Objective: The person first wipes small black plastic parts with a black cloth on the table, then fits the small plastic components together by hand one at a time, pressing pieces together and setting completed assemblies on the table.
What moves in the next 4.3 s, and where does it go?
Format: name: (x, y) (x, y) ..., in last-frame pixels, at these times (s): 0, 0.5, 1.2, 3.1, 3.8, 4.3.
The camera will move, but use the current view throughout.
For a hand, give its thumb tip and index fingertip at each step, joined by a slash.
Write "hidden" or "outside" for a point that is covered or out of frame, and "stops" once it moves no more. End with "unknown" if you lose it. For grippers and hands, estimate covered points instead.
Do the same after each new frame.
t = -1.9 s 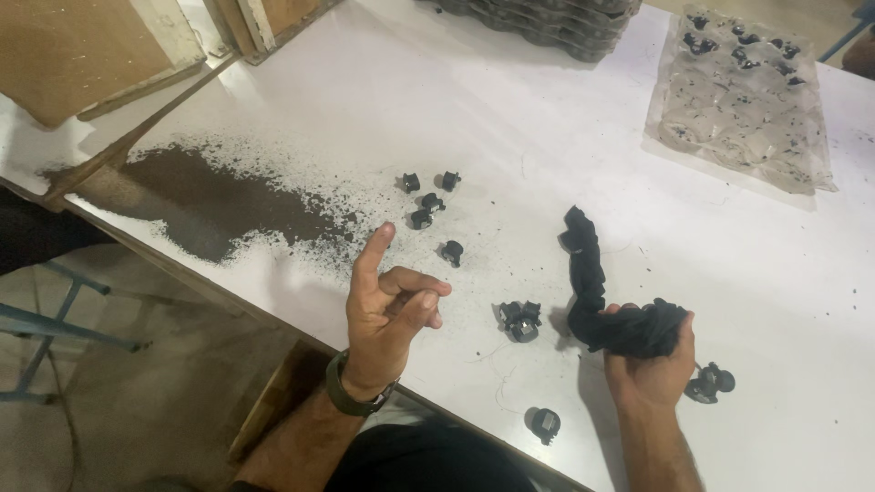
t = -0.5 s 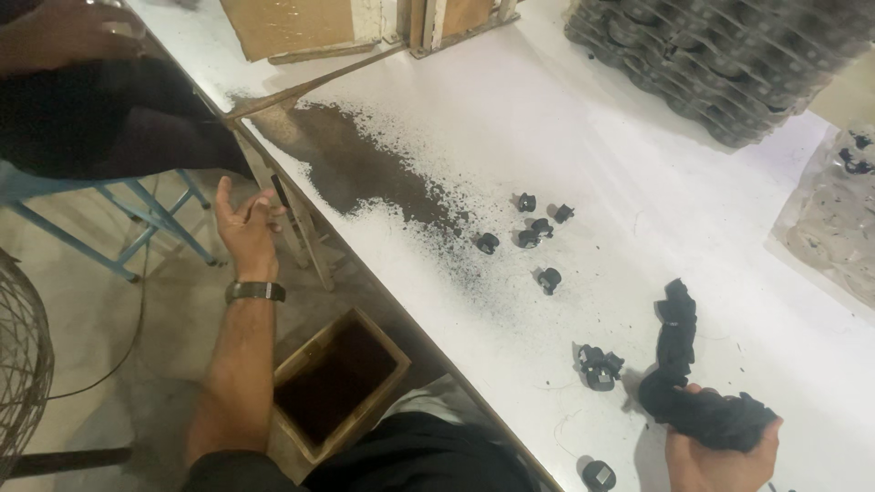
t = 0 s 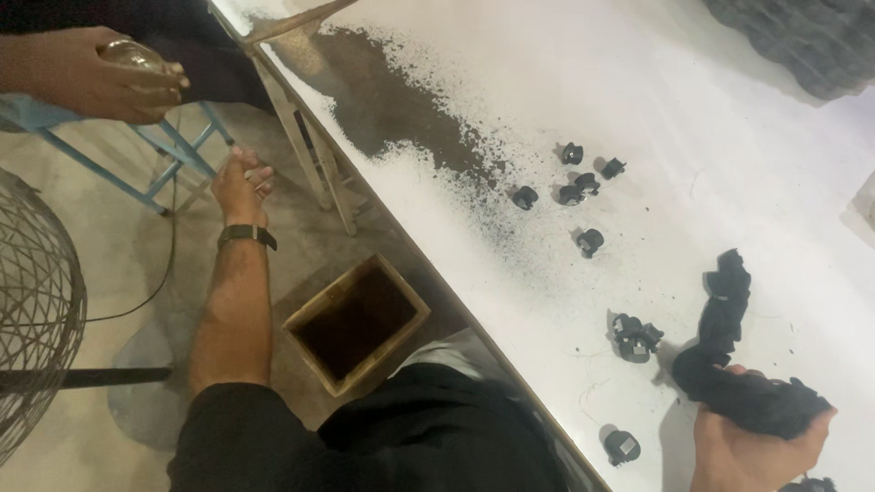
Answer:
left hand: (233, 128)/(250, 136) (238, 137)/(247, 152) (241, 146)/(245, 158) unknown
right hand: (833, 415)/(790, 388) (833, 409)/(791, 381) (827, 420)/(788, 392) (808, 406)/(749, 363) (813, 406)/(768, 367) (806, 408)/(756, 364)

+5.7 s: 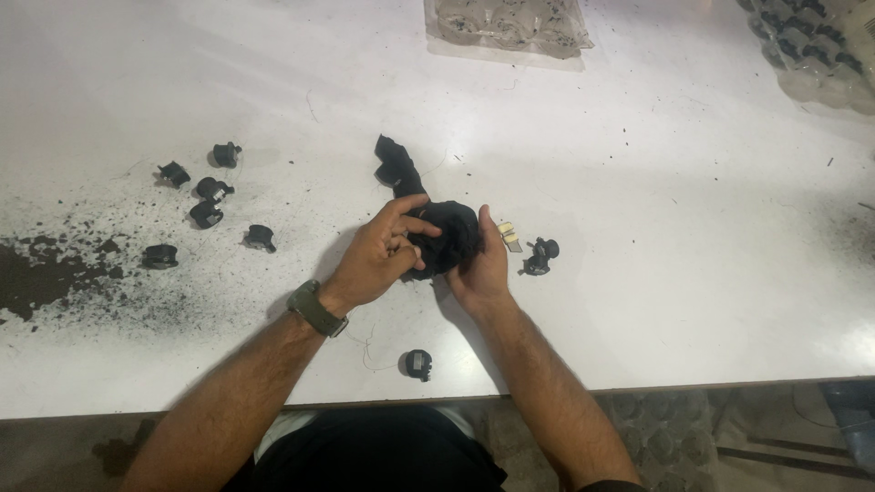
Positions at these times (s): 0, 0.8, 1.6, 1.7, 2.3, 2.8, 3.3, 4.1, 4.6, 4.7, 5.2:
black cloth: (435, 224) (436, 224) (422, 212) (423, 213) (426, 215) (426, 216) (429, 216) (436, 225) stops
left hand: (410, 250)/(423, 197) (414, 248)/(425, 197) (418, 253)/(427, 193) (417, 254)/(425, 192) (420, 257)/(428, 194) (417, 253)/(425, 190) (417, 250)/(422, 189) stops
right hand: (490, 208)/(444, 209) (490, 209)/(443, 208) (433, 234)/(433, 206) (426, 241)/(430, 208) (427, 242)/(428, 212) (433, 240)/(428, 211) (452, 226)/(443, 201) (472, 214)/(456, 198) (468, 217)/(450, 201) stops

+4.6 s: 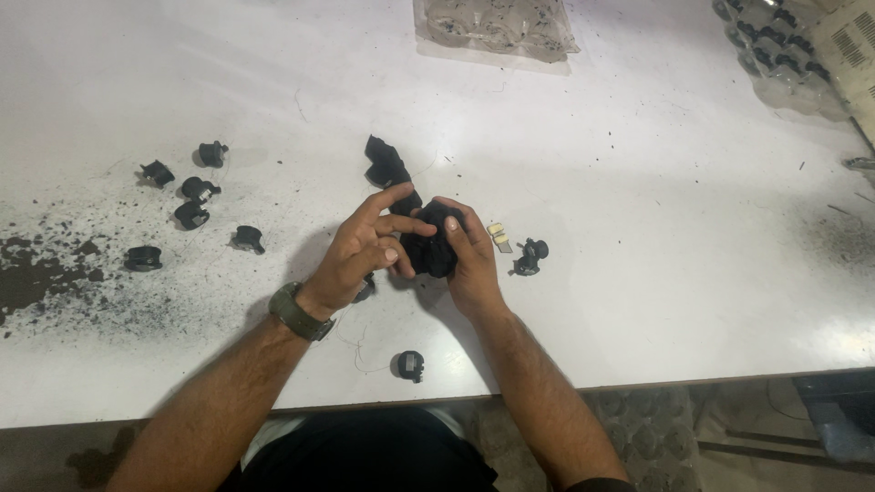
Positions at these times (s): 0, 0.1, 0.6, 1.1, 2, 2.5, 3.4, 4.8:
black cloth: (421, 225) (421, 226) (418, 224) (419, 224) (408, 209) (403, 200) (399, 196) (399, 192)
left hand: (392, 251)/(404, 186) (393, 251)/(404, 187) (391, 250)/(403, 188) (390, 248)/(401, 187) (394, 247)/(405, 186) (385, 239)/(401, 188) (409, 272)/(416, 198) (405, 252)/(410, 196)
right hand: (454, 219)/(436, 202) (453, 219)/(435, 202) (449, 220)/(431, 203) (442, 226)/(431, 204) (426, 240)/(417, 212) (415, 248)/(406, 224) (413, 251)/(407, 224) (412, 254)/(411, 221)

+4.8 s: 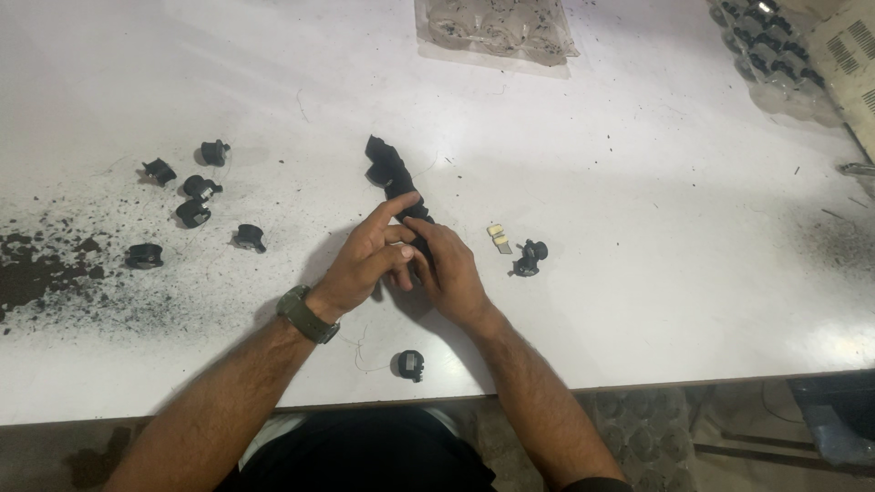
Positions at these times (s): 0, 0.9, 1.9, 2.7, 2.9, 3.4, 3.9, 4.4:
black cloth: (401, 191) (400, 194) (400, 195) (399, 195) (398, 196) (398, 194) (396, 195) (411, 222)
left hand: (406, 251)/(412, 196) (405, 250)/(411, 199) (408, 252)/(414, 201) (404, 252)/(413, 202) (403, 252)/(413, 201) (404, 252)/(414, 201) (407, 255)/(415, 202) (427, 258)/(414, 205)
right hand: (413, 253)/(412, 220) (412, 253)/(411, 222) (414, 254)/(413, 224) (412, 254)/(412, 224) (411, 255)/(411, 224) (414, 254)/(413, 222) (415, 252)/(414, 222) (427, 255)/(435, 215)

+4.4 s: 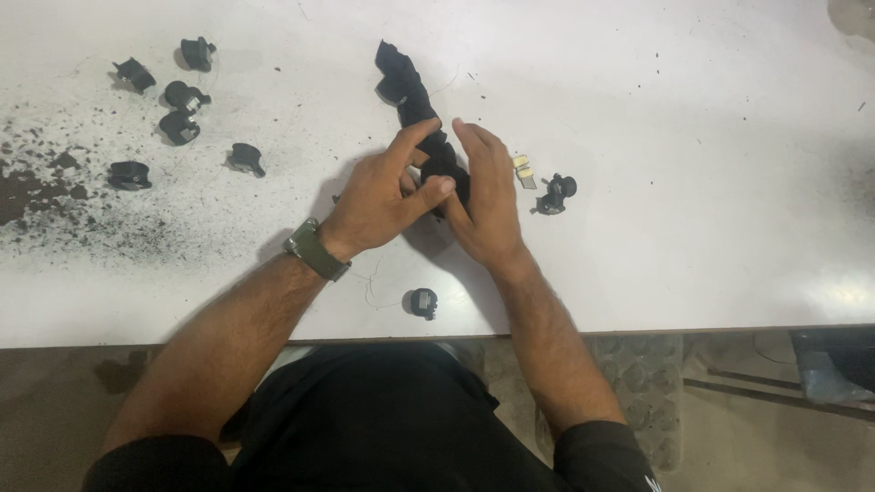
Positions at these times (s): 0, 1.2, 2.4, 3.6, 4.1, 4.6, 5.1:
black cloth: (422, 126) (422, 126) (422, 126) (417, 127) (443, 57) (424, 83) (424, 83)
small black plastic spool: (422, 302) (463, 306) (560, 227) (823, 196) stops
small black plastic spool: (550, 204) (550, 204) (562, 201) (861, 151) stops
small black plastic spool: (562, 187) (562, 187) (573, 183) outside stops
small black plastic spool: hidden hidden hidden (375, 218) (375, 218) (370, 219) (397, 238)
left hand: (446, 185)/(432, 121) (446, 184)/(433, 128) (438, 207)/(434, 140) (400, 192)/(403, 97) (360, 135)/(362, 101) (338, 192)/(335, 158) (343, 191)/(346, 157)
right hand: (446, 181)/(458, 133) (474, 323)/(475, 296) (527, 226)/(556, 181) (434, 152)/(427, 122) (482, 53)/(497, 7) (384, 229)/(384, 201) (516, 195)/(521, 189)

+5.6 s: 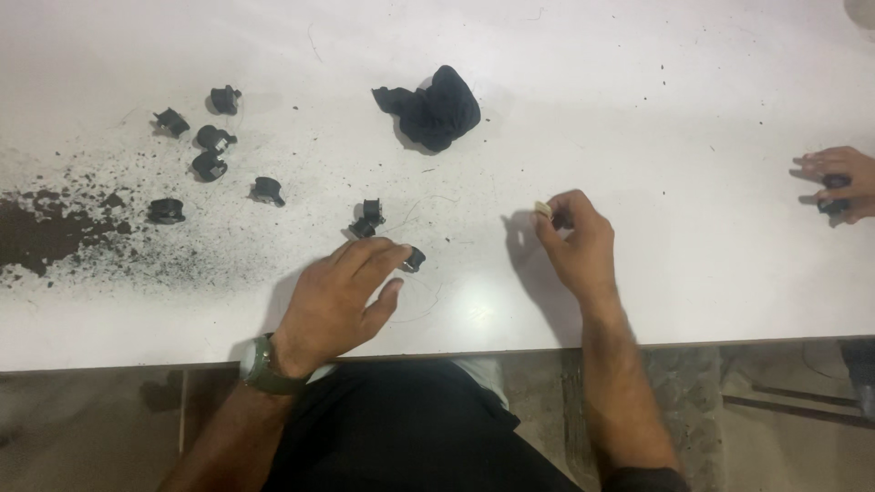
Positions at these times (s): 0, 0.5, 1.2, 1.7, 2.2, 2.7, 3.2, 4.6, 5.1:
small blade with yellow tape: (543, 210) (514, 274) (462, 283) (463, 293) (480, 317) (469, 285) (474, 296) (452, 354) (449, 359)
small black plastic spool: (412, 258) (415, 276) (431, 304) (439, 311) (444, 309) (445, 309) (435, 317) (435, 319) (427, 314)
left hand: (398, 281)/(404, 246) (419, 291)/(414, 261) (415, 331)/(402, 300) (411, 337)/(404, 333) (442, 344)/(421, 313) (450, 350)/(433, 326) (428, 342)/(419, 326) (426, 337)/(423, 329) (419, 334)/(418, 327)
right hand: (535, 218)/(545, 214) (518, 283)/(526, 273) (438, 332)/(453, 296) (438, 332)/(454, 304) (478, 324)/(483, 314) (448, 330)/(459, 295) (448, 336)/(461, 314) (438, 349)/(444, 341) (438, 351)/(443, 346)

